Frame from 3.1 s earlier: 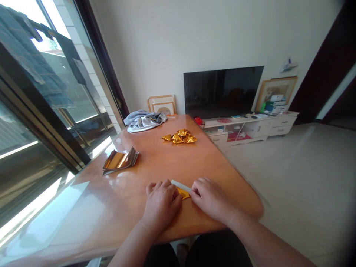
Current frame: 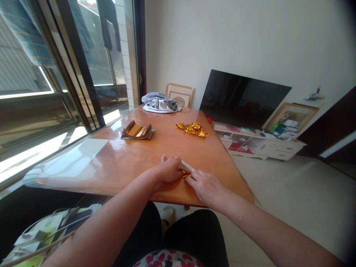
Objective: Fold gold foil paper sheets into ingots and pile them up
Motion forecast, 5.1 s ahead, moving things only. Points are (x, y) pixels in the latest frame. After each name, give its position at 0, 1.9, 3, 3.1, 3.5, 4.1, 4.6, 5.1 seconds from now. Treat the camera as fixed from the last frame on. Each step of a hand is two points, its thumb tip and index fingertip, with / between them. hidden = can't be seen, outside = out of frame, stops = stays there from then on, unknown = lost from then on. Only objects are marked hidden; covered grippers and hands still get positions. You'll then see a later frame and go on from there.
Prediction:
left hand: (185, 172)/(190, 175) (185, 175)/(190, 174) (186, 175)/(190, 176) (185, 175)/(189, 176) (183, 175)/(190, 176) (181, 176)/(188, 165) (180, 175)/(186, 163) (182, 175)/(186, 170)
right hand: (193, 185)/(188, 182) (196, 179)/(201, 178) (201, 180)/(204, 180) (197, 179)/(201, 178) (189, 179)/(194, 180) (195, 171)/(199, 172) (195, 173)/(195, 173) (196, 172)/(195, 175)

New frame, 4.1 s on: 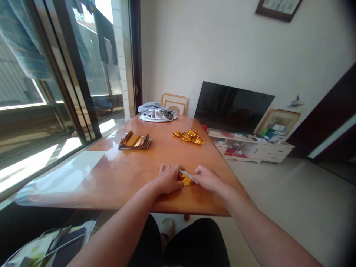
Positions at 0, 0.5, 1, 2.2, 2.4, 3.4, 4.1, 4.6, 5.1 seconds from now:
gold foil paper sheet: (188, 179) (185, 180) (186, 181) (183, 178) (183, 180) (175, 207) (183, 216) (148, 229) (141, 247)
left hand: (181, 184)/(187, 173) (179, 183)/(184, 171) (181, 183)/(185, 178) (182, 184)/(180, 184) (181, 185)/(179, 183) (181, 217)/(181, 220) (192, 239)/(186, 234) (159, 254)/(165, 234) (144, 251)/(152, 245)
right hand: (194, 178)/(198, 179) (194, 180)/(194, 180) (194, 179)/(194, 182) (188, 184)/(191, 184) (188, 185)/(191, 187) (186, 207)/(182, 204) (196, 211)/(192, 213) (164, 227)/(165, 213) (157, 245)/(157, 242)

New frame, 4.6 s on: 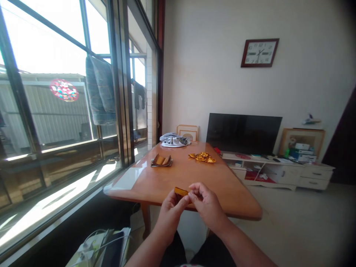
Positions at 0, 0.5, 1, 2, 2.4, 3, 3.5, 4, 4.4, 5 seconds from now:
gold foil paper sheet: (182, 193) (180, 199) (185, 202) (188, 205) (189, 205) (193, 205) (196, 203) (193, 203) (196, 207) (197, 199)
left hand: (189, 197)/(191, 195) (183, 195)/(185, 199) (183, 195)/(186, 192) (193, 200)/(194, 205) (191, 198)/(193, 204) (191, 197)/(188, 207) (189, 195)/(189, 204) (189, 193)/(190, 201) (195, 199)/(194, 208) (192, 196)/(188, 198)
right hand: (190, 194)/(190, 190) (188, 198)/(187, 204) (193, 200)/(193, 208) (196, 200)/(196, 210) (198, 201)/(198, 209) (203, 201)/(203, 211) (207, 201)/(207, 212) (213, 196)/(217, 207) (197, 201)/(196, 203) (201, 194)/(200, 200)

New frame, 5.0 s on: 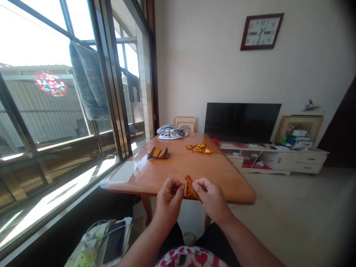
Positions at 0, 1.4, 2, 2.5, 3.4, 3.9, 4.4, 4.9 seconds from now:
gold foil paper sheet: (191, 189) (185, 185) stops
left hand: (186, 186)/(182, 188) (186, 183)/(183, 181) (186, 182)/(183, 180) (186, 182)/(183, 179) (184, 182)/(180, 183) (183, 182)/(183, 184) (183, 182)/(179, 183) (185, 183)/(182, 181)

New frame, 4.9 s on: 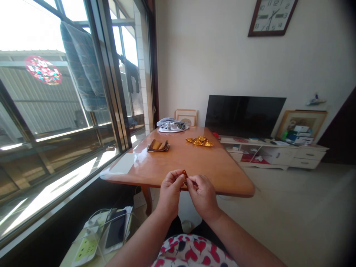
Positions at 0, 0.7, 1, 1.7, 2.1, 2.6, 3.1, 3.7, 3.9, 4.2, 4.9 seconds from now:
gold foil paper sheet: (185, 177) (185, 177) (185, 177) (185, 177) (185, 178) (185, 179) (185, 181) (190, 189) (192, 190) (194, 195) (194, 194)
left hand: (186, 176)/(183, 173) (187, 175)/(183, 174) (187, 175)/(184, 175) (188, 176)/(183, 176) (188, 175)/(185, 177) (186, 175)/(184, 178) (187, 175)/(185, 177) (186, 175)/(183, 178) (186, 177)/(187, 174) (189, 179)/(191, 178) (189, 181)/(190, 179)
right hand: (190, 180)/(188, 183) (190, 180)/(189, 183) (189, 180)/(189, 183) (190, 180)/(189, 184) (190, 181)/(188, 183) (190, 181)/(188, 183) (191, 181)/(190, 184) (192, 182)/(191, 185) (195, 184)/(195, 187) (194, 187)/(193, 189) (195, 186)/(197, 190)

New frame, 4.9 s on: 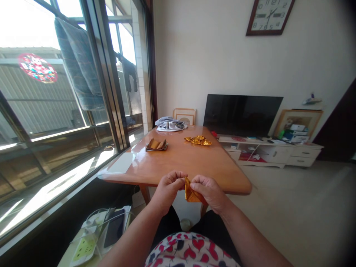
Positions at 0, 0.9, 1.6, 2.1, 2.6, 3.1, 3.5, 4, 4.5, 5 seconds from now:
gold foil paper sheet: (192, 192) (192, 193) (189, 191) (187, 188) (185, 186) (190, 190) (193, 193) (193, 192) (190, 177) (190, 175)
left hand: (186, 180)/(187, 178) (186, 180)/(186, 184) (186, 176)/(184, 185) (185, 176)/(183, 181) (180, 175)/(180, 180) (186, 182)/(187, 177) (192, 192)/(195, 195) (197, 189)/(196, 194) (191, 177)/(191, 176) (192, 176)/(193, 175)
right hand: (192, 185)/(194, 189) (192, 185)/(194, 189) (189, 184)/(190, 188) (189, 182)/(191, 187) (192, 183)/(192, 188) (196, 188)/(196, 192) (197, 190)/(195, 191) (198, 187)/(196, 189) (195, 181)/(191, 180) (195, 177)/(192, 172)

